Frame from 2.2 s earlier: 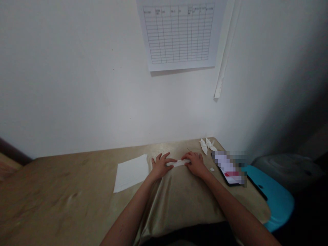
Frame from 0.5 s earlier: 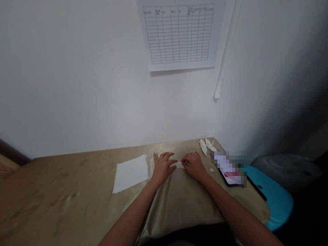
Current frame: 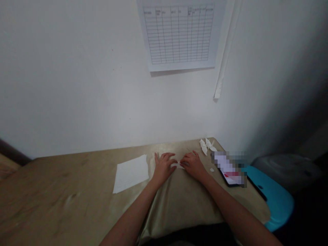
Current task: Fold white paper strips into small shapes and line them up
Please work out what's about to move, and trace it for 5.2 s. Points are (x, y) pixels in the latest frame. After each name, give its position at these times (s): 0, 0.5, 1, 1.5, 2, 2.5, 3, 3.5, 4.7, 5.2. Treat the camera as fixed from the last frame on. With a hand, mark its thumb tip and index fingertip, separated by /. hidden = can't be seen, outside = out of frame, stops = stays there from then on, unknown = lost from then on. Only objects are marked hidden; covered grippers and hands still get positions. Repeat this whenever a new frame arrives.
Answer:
left hand: (175, 166)/(178, 163) (174, 161)/(172, 159) (175, 160)/(176, 159) (176, 161)/(178, 160) (176, 161)/(178, 161) (175, 162)/(175, 160) (176, 163)/(176, 162) stops
right hand: (181, 163)/(181, 164) (184, 158)/(184, 159) (182, 159)/(182, 159) (181, 160)/(180, 158) (181, 160)/(180, 156) (181, 160)/(181, 159) (179, 163)/(181, 163) (180, 163)/(181, 164) (180, 162)/(181, 163) (183, 159)/(184, 155)

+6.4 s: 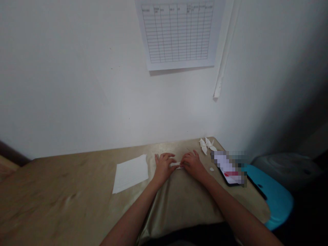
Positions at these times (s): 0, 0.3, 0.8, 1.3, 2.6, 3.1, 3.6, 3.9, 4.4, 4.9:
left hand: (177, 166)/(177, 163) (177, 166)/(176, 162) (177, 164)/(176, 165) (176, 164)/(174, 164) (177, 164)/(177, 165) (178, 165)/(178, 166) (176, 163)/(175, 165) (175, 164)/(175, 164) (173, 162)/(172, 164) (169, 161)/(172, 163)

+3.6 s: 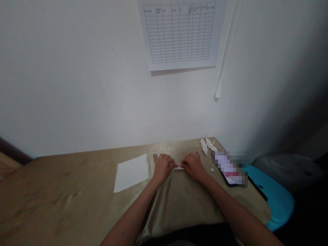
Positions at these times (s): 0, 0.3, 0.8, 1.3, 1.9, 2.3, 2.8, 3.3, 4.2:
left hand: (176, 163)/(175, 165) (175, 164)/(175, 164) (173, 162)/(173, 164) (170, 161)/(172, 163) (174, 164)/(174, 163) (173, 162)/(172, 163) (171, 161)/(169, 162) (178, 166)/(177, 164) (172, 161)/(172, 161)
right hand: (182, 164)/(182, 166) (184, 163)/(184, 165) (186, 162)/(185, 163) (186, 162)/(185, 164) (185, 163)/(185, 165) (185, 163)/(184, 164) (186, 162)/(186, 164) (183, 164)/(182, 165) (187, 159)/(187, 162)

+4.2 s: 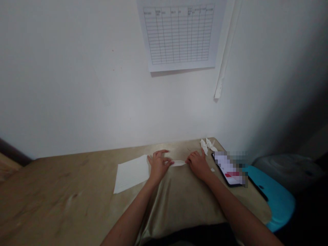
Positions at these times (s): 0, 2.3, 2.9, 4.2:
left hand: (172, 162)/(172, 162) (177, 165)/(177, 165) (179, 163)/(177, 165) (176, 163)/(178, 161)
right hand: (187, 160)/(187, 162) (182, 163)/(182, 164) (181, 162)/(183, 164) (185, 158)/(184, 152)

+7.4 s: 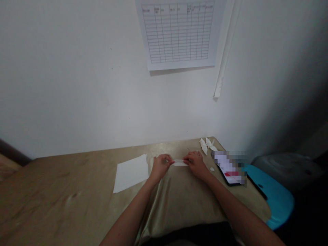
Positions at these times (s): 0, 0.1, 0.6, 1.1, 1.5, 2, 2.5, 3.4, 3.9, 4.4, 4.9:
left hand: (173, 161)/(172, 162) (174, 161)/(172, 160) (176, 163)/(175, 162) (175, 163)/(174, 164) (175, 163)/(174, 163) (176, 164)/(175, 163) (174, 162)/(173, 163) (175, 167)/(178, 166) (178, 167)/(177, 166) (175, 169)/(175, 165) (170, 169)/(171, 166)
right hand: (185, 160)/(183, 161) (185, 161)/(183, 161) (185, 162)/(182, 163) (181, 162)/(182, 165) (182, 163)/(183, 165) (183, 163)/(181, 165) (184, 163)/(183, 165) (183, 164)/(181, 165) (180, 166)/(181, 165) (186, 165)/(187, 165) (191, 165)/(189, 163)

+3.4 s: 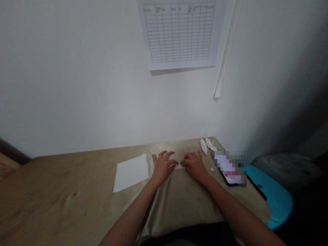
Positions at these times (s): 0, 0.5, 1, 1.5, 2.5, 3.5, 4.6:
left hand: (175, 166)/(178, 165) (178, 167)/(177, 166) (175, 168)/(175, 165) (170, 169)/(171, 165) (169, 165)/(174, 160) (177, 169)/(178, 164) (176, 171)/(177, 167)
right hand: (183, 164)/(181, 165) (180, 166)/(181, 164) (186, 165)/(187, 165) (191, 165)/(189, 163) (192, 163)/(187, 161) (184, 167)/(180, 165) (183, 167)/(179, 167)

